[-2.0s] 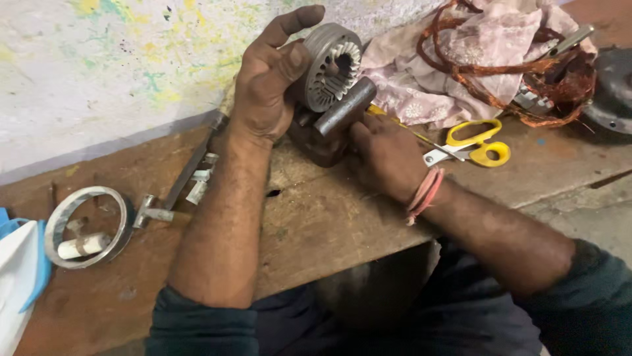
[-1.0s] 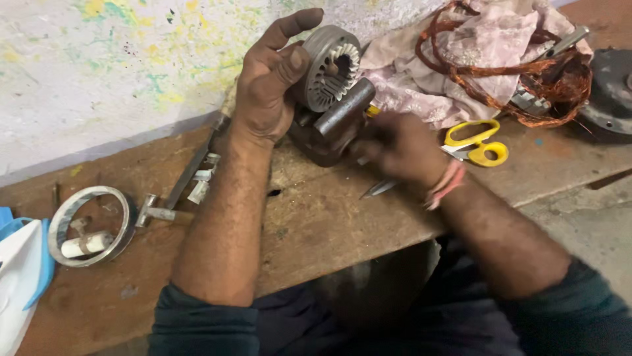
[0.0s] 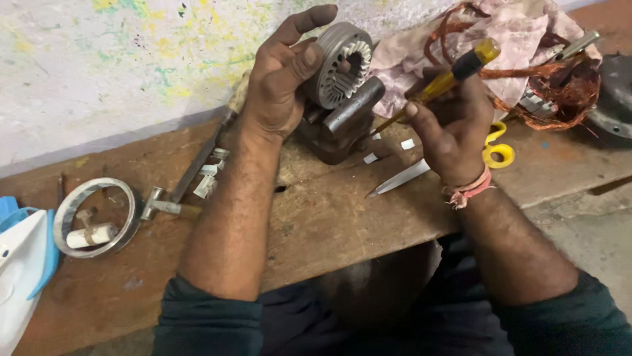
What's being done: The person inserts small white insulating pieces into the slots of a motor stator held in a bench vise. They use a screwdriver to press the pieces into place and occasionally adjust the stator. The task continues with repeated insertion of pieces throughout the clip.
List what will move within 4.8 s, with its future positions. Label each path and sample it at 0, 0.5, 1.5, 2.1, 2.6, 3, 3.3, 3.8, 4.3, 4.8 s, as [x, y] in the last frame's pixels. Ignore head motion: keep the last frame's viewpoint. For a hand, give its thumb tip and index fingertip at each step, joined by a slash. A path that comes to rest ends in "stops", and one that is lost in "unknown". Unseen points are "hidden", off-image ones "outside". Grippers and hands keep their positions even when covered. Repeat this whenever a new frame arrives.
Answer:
yellow and black screwdriver: [433, 91] [424, 97] [434, 86] [432, 114] stops
left hand: [316, 53]/[330, 12] [317, 51]/[329, 10] [307, 52]/[324, 12] [308, 54]/[325, 12] [310, 55]/[325, 13] [310, 55]/[325, 14] [312, 53]/[327, 11] [316, 44]/[317, 7] [327, 57]/[323, 6] [315, 47]/[315, 14]
right hand: [411, 104]/[431, 74] [401, 108]/[419, 78] [432, 106]/[441, 94] [359, 152]/[367, 142] [357, 158]/[361, 142] [364, 153]/[363, 136] [358, 72]/[378, 59] [346, 64]/[366, 62] [365, 55]/[376, 32] [357, 63]/[372, 23]

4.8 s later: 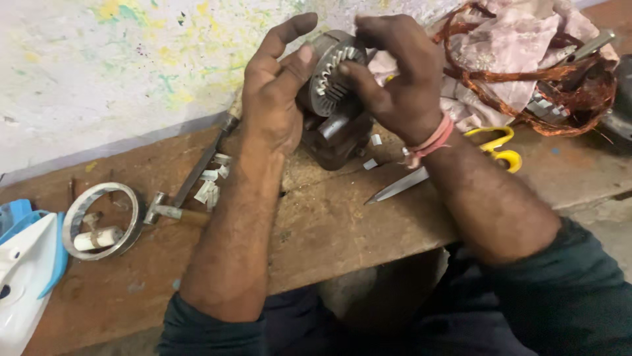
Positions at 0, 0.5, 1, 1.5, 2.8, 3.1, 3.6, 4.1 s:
left hand: [308, 52]/[310, 19] [297, 57]/[307, 22] [302, 62]/[310, 28] [305, 68]/[313, 32] [306, 64]/[311, 28] stops
right hand: [351, 66]/[364, 27] [367, 71]/[358, 57] [375, 70]/[363, 58] [408, 58]/[401, 65] [360, 154]/[368, 139] [363, 158]/[370, 136] [360, 153]/[367, 141] [359, 152]/[368, 146]

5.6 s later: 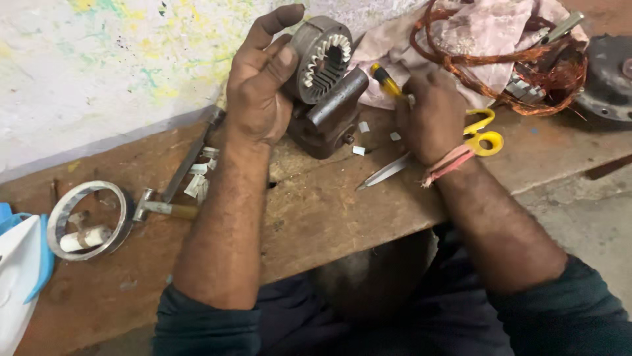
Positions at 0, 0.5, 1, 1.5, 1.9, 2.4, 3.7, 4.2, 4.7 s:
yellow and black screwdriver: [403, 99] [417, 64] [415, 68] [378, 72] [384, 95] [411, 66] [310, 209] [303, 204] [309, 181]
right hand: [400, 97]/[408, 93] [417, 83]/[428, 47] [401, 83]/[407, 57] [368, 93]/[375, 80] [380, 96]/[384, 99] [401, 70]/[405, 64] [318, 225]/[302, 206] [308, 219]/[301, 198] [305, 195]/[305, 171]

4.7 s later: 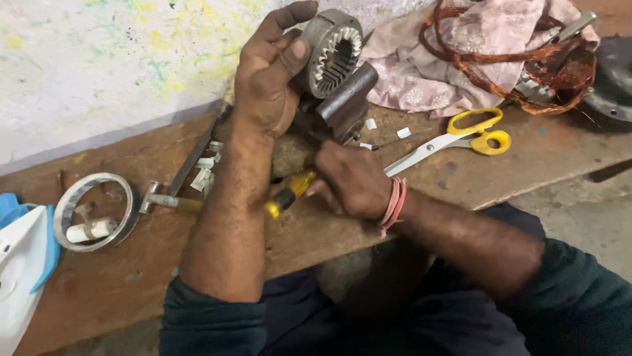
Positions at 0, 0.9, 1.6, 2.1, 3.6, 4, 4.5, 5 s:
yellow and black screwdriver: [313, 177] [311, 172] [314, 162] [321, 151] [333, 150] [332, 133] [339, 122] [340, 119]
left hand: [301, 45]/[307, 9] [197, 96]/[233, 84] [196, 185]/[252, 181] [241, 155]/[184, 105] [320, 148]/[291, 133] [317, 135]/[291, 120] [336, 114]/[302, 118] [332, 111]/[306, 112]
right hand: [308, 191]/[310, 167] [308, 185]/[308, 161] [399, 69]/[390, 63] [367, 50]/[351, 57] [373, 40]/[351, 48] [369, 44]/[350, 57] stops

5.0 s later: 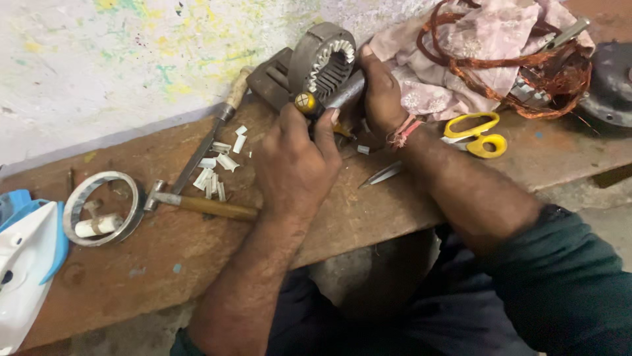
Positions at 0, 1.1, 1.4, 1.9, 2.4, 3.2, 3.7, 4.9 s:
yellow and black screwdriver: [332, 122] [291, 166] [294, 168] [294, 168] [294, 168] [294, 168] [288, 164] [338, 123]
left hand: [331, 115]/[306, 115] [290, 213]/[304, 183] [301, 197]/[299, 170] [290, 37]/[305, 13] [299, 7]/[321, 11] [261, 58]/[270, 46] [289, 202]/[298, 189] [323, 132]/[309, 90]
right hand: [369, 50]/[348, 63] [383, 56]/[351, 64] [383, 57]/[352, 65] [386, 54]/[354, 57] [369, 61]/[347, 76] [375, 61]/[340, 68] [375, 61]/[337, 67] [374, 57]/[340, 78]

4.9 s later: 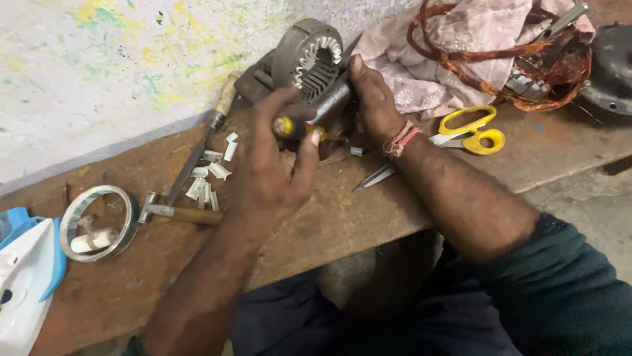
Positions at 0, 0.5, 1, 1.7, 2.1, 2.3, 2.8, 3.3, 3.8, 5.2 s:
yellow and black screwdriver: [314, 133] [319, 125] [325, 95] [215, 110] [185, 137] [188, 149] [159, 147] hidden hidden hidden
small white insulating piece: [230, 151] [230, 151] [230, 151] [230, 151] [230, 151] [230, 151] [261, 163] [293, 175] [324, 187] [351, 191]
left hand: [307, 139]/[288, 96] [316, 125]/[281, 112] [333, 95]/[303, 85] [217, 130]/[211, 95] [191, 144]/[187, 135] [184, 156]/[187, 152] [234, 152]/[229, 145] [225, 132]/[217, 125] [323, 191]/[318, 180] [346, 222]/[349, 196]
right hand: [358, 56]/[327, 79] [351, 58]/[321, 67] [349, 60]/[320, 68] [354, 64]/[324, 68] [357, 67]/[326, 66] [356, 66]/[327, 65] [353, 66]/[327, 68] [355, 65]/[327, 69] [356, 67]/[328, 67] [389, 189]/[374, 168]

